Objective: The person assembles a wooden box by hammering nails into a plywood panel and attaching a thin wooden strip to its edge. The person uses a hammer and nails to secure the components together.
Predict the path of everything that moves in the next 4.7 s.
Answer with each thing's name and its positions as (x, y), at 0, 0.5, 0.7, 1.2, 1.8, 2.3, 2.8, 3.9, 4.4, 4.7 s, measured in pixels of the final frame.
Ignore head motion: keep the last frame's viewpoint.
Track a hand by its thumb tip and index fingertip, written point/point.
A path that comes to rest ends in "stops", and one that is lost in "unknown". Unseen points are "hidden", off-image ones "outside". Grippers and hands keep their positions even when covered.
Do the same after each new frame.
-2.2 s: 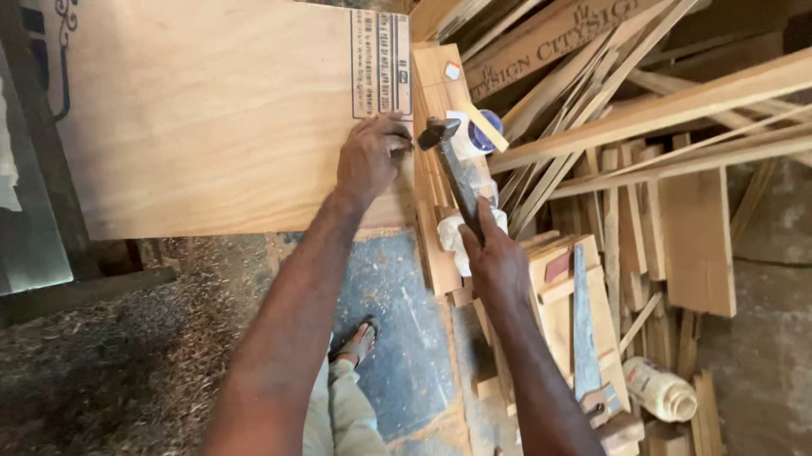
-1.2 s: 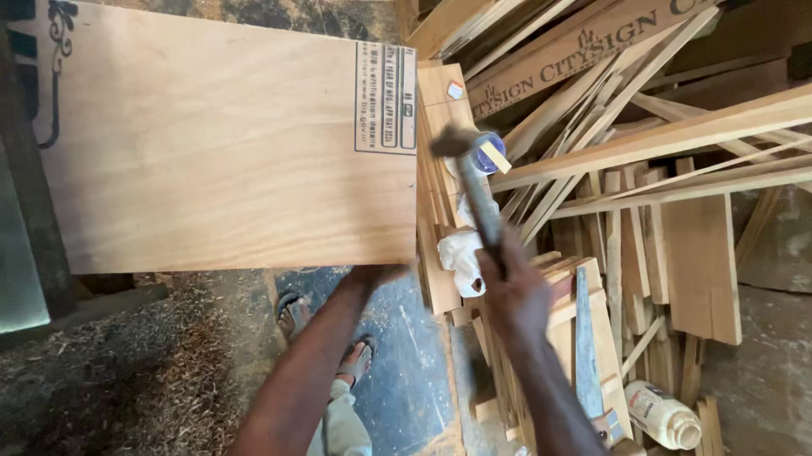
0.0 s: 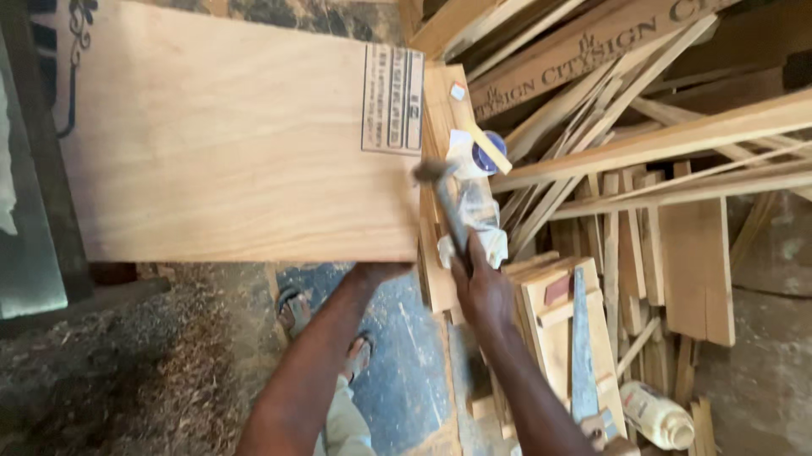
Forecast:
hammer with wooden handle: (448, 213) (441, 197) (666, 289) (612, 315) (452, 191) (448, 207) (474, 218) (526, 245) (473, 305) (499, 421)
L-shaped assembly of two plywood panels: (247, 142) (238, 136) (237, 126) (233, 133) (232, 121) (241, 152) (243, 159) (248, 160) (252, 158) (240, 168)
left hand: (389, 214)/(410, 211) (391, 224)/(404, 215) (385, 213)/(399, 216) (384, 213)/(403, 211) (384, 216)/(403, 212) (384, 224)/(404, 218) (384, 233)/(404, 225) (407, 256)/(410, 235) (402, 277)/(396, 251) (414, 314)/(393, 271)
right hand: (456, 259)/(475, 229) (457, 262)/(476, 238) (471, 265)/(485, 249) (505, 271)/(516, 251) (457, 261)/(475, 232) (458, 274)/(477, 244) (467, 274)/(494, 243) (488, 287)/(513, 264) (464, 359)/(484, 336) outside/(505, 440)

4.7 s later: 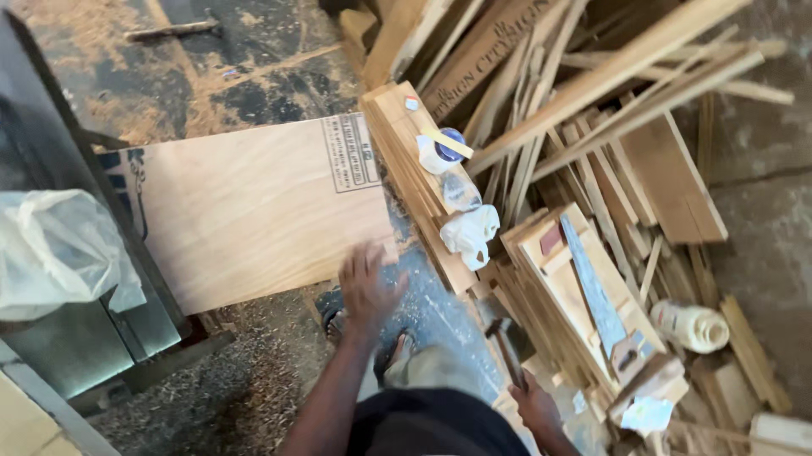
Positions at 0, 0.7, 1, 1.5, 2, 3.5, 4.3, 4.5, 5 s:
hammer with wooden handle: (510, 355) (547, 307) (551, 249) (555, 255) (514, 219) outside outside stops
L-shaped assembly of two plywood panels: (254, 213) (254, 199) (247, 199) (259, 191) (269, 214) (269, 214) (261, 223) (251, 219) (271, 216)
left hand: (405, 279)/(380, 252) (408, 198)/(378, 176) (402, 205)/(370, 174) (412, 237)/(377, 190) (387, 286)/(379, 286) outside (245, 317)/(228, 326) (231, 311)/(224, 322) (196, 291)/(201, 293)
right hand: (509, 385)/(520, 369) (548, 316)/(550, 314) (553, 260)/(555, 265) (553, 261)/(553, 267) (521, 252)/(525, 250) (151, 395)/(142, 381) (380, 246)/(379, 225) (361, 212)/(357, 193) (308, 123)/(325, 124)

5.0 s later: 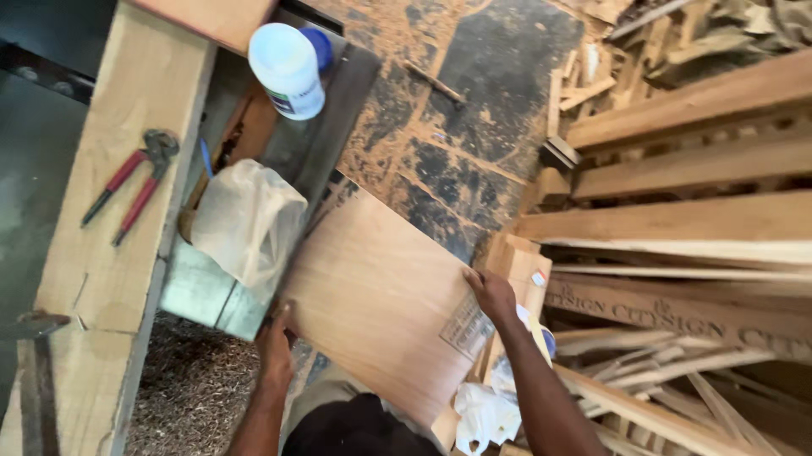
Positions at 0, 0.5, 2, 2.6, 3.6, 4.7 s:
L-shaped assembly of two plywood panels: (378, 301) (386, 283) (454, 255) (459, 239) (501, 236) (508, 195)
left hand: (284, 308)/(282, 305) (292, 311)/(295, 314) (442, 304)/(453, 313) (379, 273)/(382, 285) (446, 195)/(423, 216) (386, 243)/(371, 244)
right hand: (465, 271)/(472, 274) (469, 254)/(476, 262) (445, 164)/(460, 159) (556, 232)/(572, 230) (559, 251)/(543, 255) (559, 252)/(546, 255)

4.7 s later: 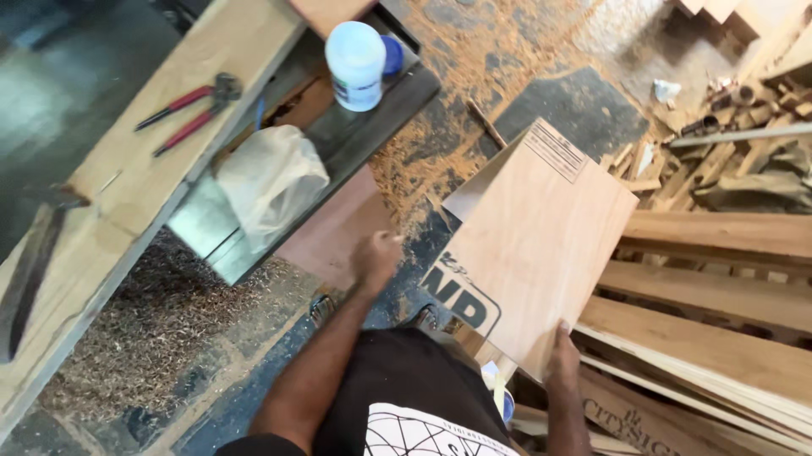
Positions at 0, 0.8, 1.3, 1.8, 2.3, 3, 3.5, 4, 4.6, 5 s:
small reddish plywood panel: (340, 231) (343, 232) (363, 258) (380, 254) (385, 258) (395, 263) (393, 274) (398, 275) (384, 227) (389, 218)
left hand: (399, 240)/(385, 236) (285, 237)/(260, 243) (343, 294)/(327, 289) (374, 290)/(362, 288) (377, 284)/(366, 276) (381, 279)/(374, 273) (371, 348)/(367, 328) (379, 322)/(366, 304) (355, 271)/(342, 249) (357, 256)/(346, 240)
right hand: (564, 320)/(549, 319) (552, 325)/(538, 331) (553, 317)/(546, 330) (515, 294)/(527, 273) (375, 207)/(380, 201) (382, 200)/(384, 204) (377, 197)/(377, 189) (388, 180)/(379, 172) (371, 38)/(330, 7) (364, 39)/(359, 37)

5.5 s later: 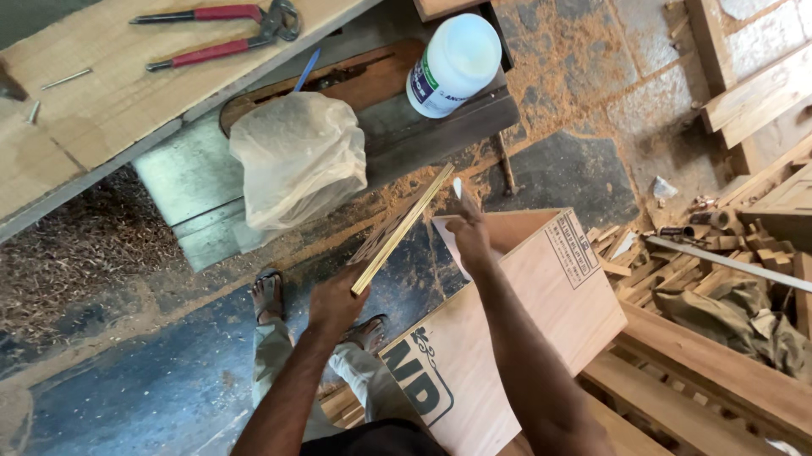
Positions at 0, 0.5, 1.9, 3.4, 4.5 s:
right hand: (447, 224)/(453, 185) (433, 239)/(444, 188) (483, 200)/(463, 167) (490, 208)/(472, 168) (454, 219)/(452, 176)

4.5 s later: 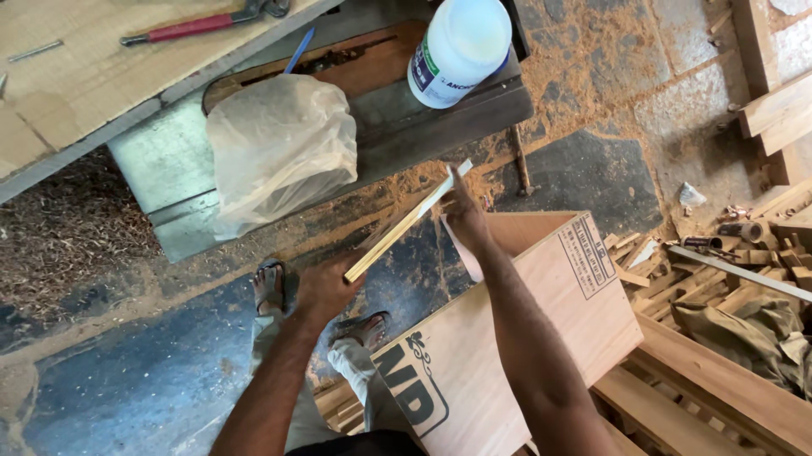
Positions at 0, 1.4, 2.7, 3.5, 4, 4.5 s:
left hand: (366, 274)/(364, 248) (372, 263)/(363, 247) (381, 267)/(380, 242) (381, 266)/(383, 245) (379, 264)/(374, 238) (378, 261)/(373, 241)
right hand: (454, 211)/(454, 165) (409, 265)/(408, 226) (387, 282)/(388, 242) (378, 303)/(365, 299) (468, 219)/(471, 171) (451, 235)/(451, 190)

